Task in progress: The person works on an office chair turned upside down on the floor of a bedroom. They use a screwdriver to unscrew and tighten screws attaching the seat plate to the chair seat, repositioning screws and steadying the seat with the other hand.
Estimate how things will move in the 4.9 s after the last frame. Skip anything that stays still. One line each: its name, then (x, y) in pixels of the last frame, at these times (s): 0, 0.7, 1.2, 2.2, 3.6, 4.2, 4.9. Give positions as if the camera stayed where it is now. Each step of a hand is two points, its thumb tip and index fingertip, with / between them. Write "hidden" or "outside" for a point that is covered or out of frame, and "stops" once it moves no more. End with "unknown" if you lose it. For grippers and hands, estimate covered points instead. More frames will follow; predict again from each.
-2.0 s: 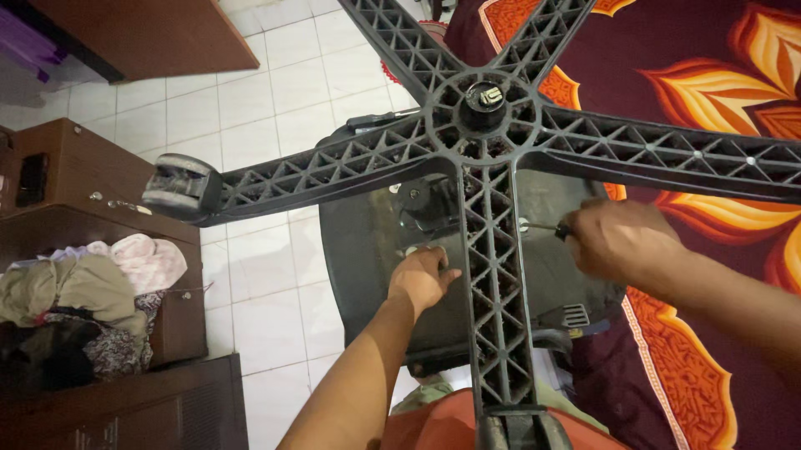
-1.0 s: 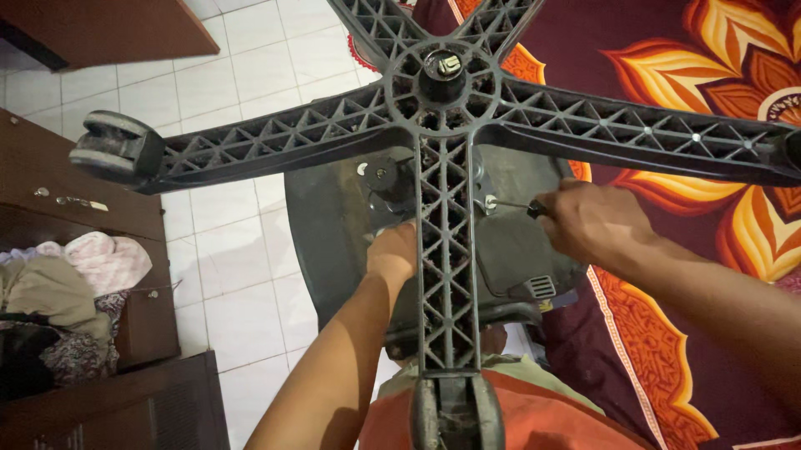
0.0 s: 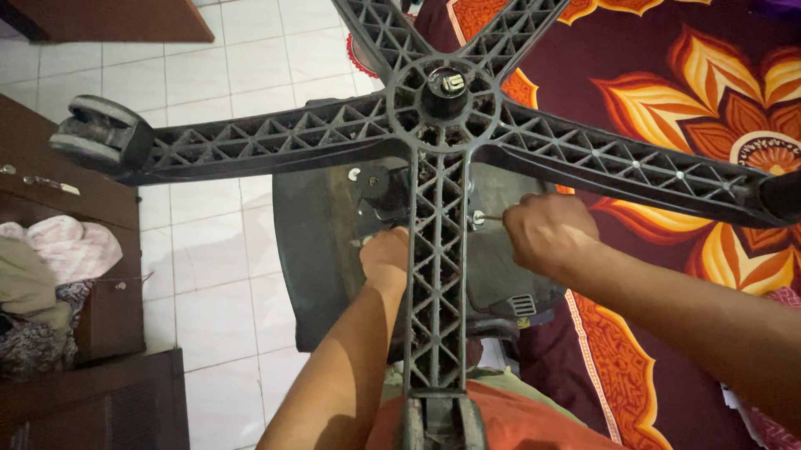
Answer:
red-handled screwdriver: (504, 219) (517, 217) (502, 201) (504, 210) (490, 201) (472, 194) (489, 200)
left hand: (396, 238)/(397, 245) (393, 236)/(388, 241) (391, 238)/(391, 244) (487, 213)/(479, 207) (490, 207)/(494, 188) (479, 223)/(469, 215) (435, 222)/(439, 223)
right hand: (522, 242)/(524, 231) (519, 227)/(527, 205) (501, 207)/(501, 186) (489, 224)/(502, 203) (493, 191)/(480, 194) (478, 184)/(467, 190) (497, 181)/(482, 192)

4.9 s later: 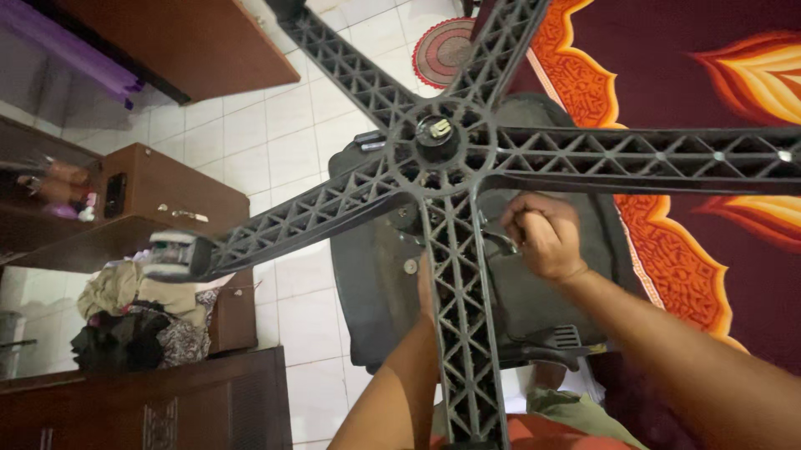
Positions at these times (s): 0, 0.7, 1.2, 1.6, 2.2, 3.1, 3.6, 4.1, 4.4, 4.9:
red-handled screwdriver: (516, 233) (532, 237) (534, 230) (535, 234) (544, 231) (538, 232) stops
silver screw with washer: hidden (520, 237) (524, 233) (526, 235) (528, 241) (533, 250) stops
left hand: (468, 251)/(474, 251) (435, 268)/(440, 280) (458, 273)/(454, 275) (469, 242)/(484, 252) (541, 232)/(542, 237) (536, 236)/(537, 238) (535, 236)/(537, 238) (533, 237)/(534, 239) (533, 239)/(534, 241) (530, 243)/(531, 244)
right hand: (524, 213)/(508, 224) (551, 205)/(534, 198) (538, 198)/(535, 231) (544, 195)/(537, 229) (540, 239)/(540, 210) (541, 245)/(538, 214) (531, 239)/(538, 206) (528, 239)/(538, 213) (533, 243)/(531, 216) (533, 246)/(530, 214)

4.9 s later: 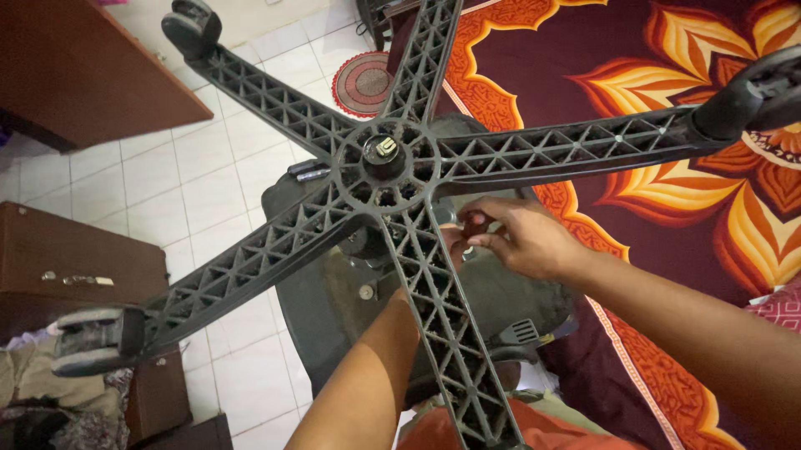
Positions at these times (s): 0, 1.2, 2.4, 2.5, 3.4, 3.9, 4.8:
red-handled screwdriver: (473, 228) (476, 225) (470, 226) (470, 226) (480, 223) (522, 224) (532, 226)
left hand: (467, 246)/(468, 247) (469, 240)/(470, 240) (465, 243)/(466, 240) (465, 243)/(466, 241) (472, 243)/(472, 239) (461, 253)/(461, 241) (397, 293)/(390, 284)
right hand: (474, 242)/(466, 213) (478, 237)/(471, 210) (468, 237)/(472, 210) (465, 239)/(462, 207) (473, 233)/(483, 212) (525, 216)/(531, 204) (554, 208)/(552, 200)

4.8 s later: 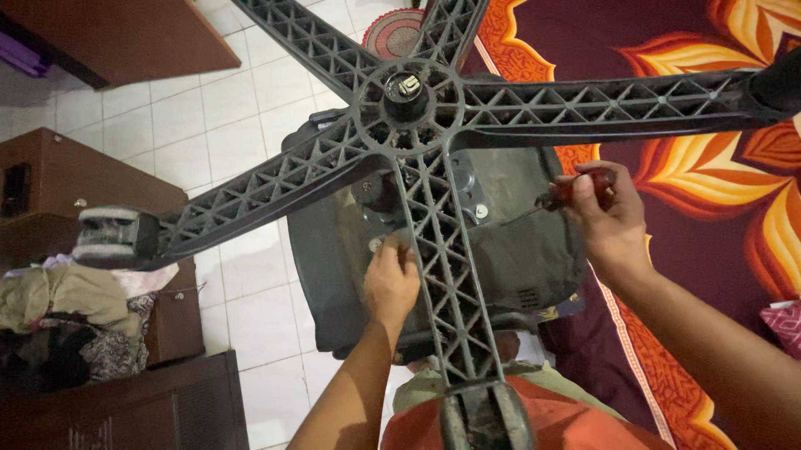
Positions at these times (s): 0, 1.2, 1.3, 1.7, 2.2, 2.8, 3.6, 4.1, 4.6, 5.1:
red-handled screwdriver: (556, 198) (552, 200) (546, 202) (538, 203) (527, 195) (525, 189) (528, 185) (526, 190) (517, 191) (523, 194)
left hand: (410, 252)/(404, 242) (462, 268)/(418, 231) (460, 269)/(415, 236) (456, 274)/(405, 239) (461, 266)/(408, 221) (459, 270)/(401, 221) (459, 260)/(410, 228) (461, 259)/(408, 223) (462, 267)/(407, 220) (463, 268)/(408, 220)
right hand: (582, 181)/(581, 172) (559, 205)/(557, 181) (554, 207)/(552, 182) (541, 209)/(544, 183) (526, 200)/(525, 176) (519, 200)/(514, 175) (532, 177)/(533, 157) (532, 184)/(531, 163) (524, 188)/(521, 169) (538, 195)/(533, 172)

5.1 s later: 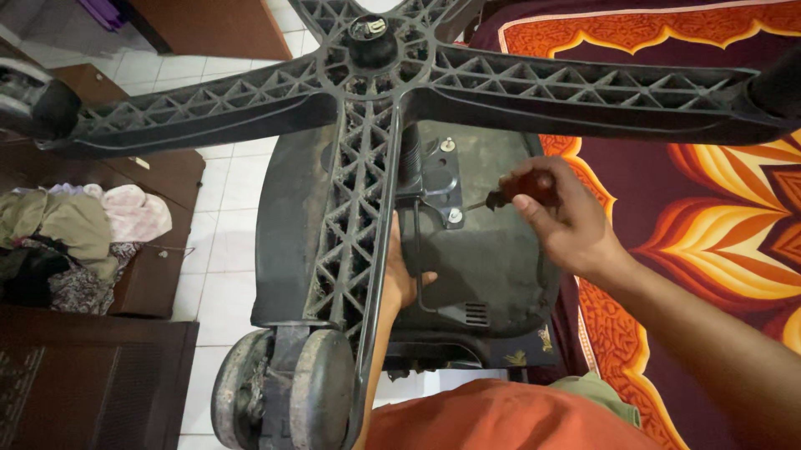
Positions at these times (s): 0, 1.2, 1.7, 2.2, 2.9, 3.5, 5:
red-handled screwdriver: (503, 198) (475, 187) (462, 181) (468, 175) (472, 169) (469, 167) (456, 165)
left hand: (435, 278)/(390, 213) (435, 277)/(399, 240) (436, 277)/(410, 249) (437, 273)/(420, 253) (478, 189)/(465, 174) (476, 192)/(464, 173) (464, 192)/(465, 171)
right hand: (518, 201)/(519, 175) (485, 190)/(477, 165) (468, 191)/(461, 164) (464, 181)/(470, 146) (472, 167)/(470, 143) (470, 170)/(463, 148) (462, 169)/(441, 137)

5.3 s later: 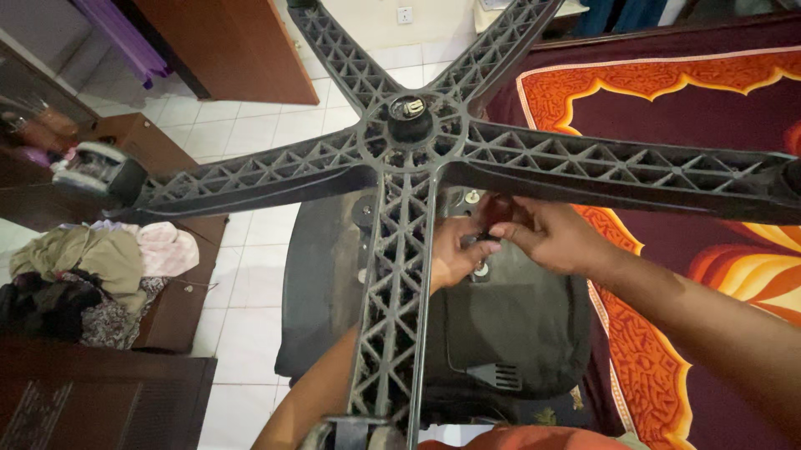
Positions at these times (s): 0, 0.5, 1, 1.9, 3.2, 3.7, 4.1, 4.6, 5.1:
red-handled screwdriver: (491, 224) (490, 224) (491, 225) (493, 223) (554, 231) (575, 214) (572, 203) (582, 217) (525, 267)
left hand: (497, 247)/(495, 236) (492, 243)/(497, 228) (499, 246)/(487, 232) (497, 243)/(493, 230) (472, 247)/(475, 247) (428, 247)/(452, 234) (427, 241)/(450, 225) (400, 248)/(443, 238) (417, 270)/(421, 266)
right hand: (496, 230)/(483, 209) (489, 222)/(484, 201) (504, 225)/(487, 202) (499, 223)/(486, 199) (540, 236)/(531, 211) (561, 209)/(559, 210) (558, 203)/(562, 211) (551, 198)/(552, 188) (518, 286)/(511, 270)

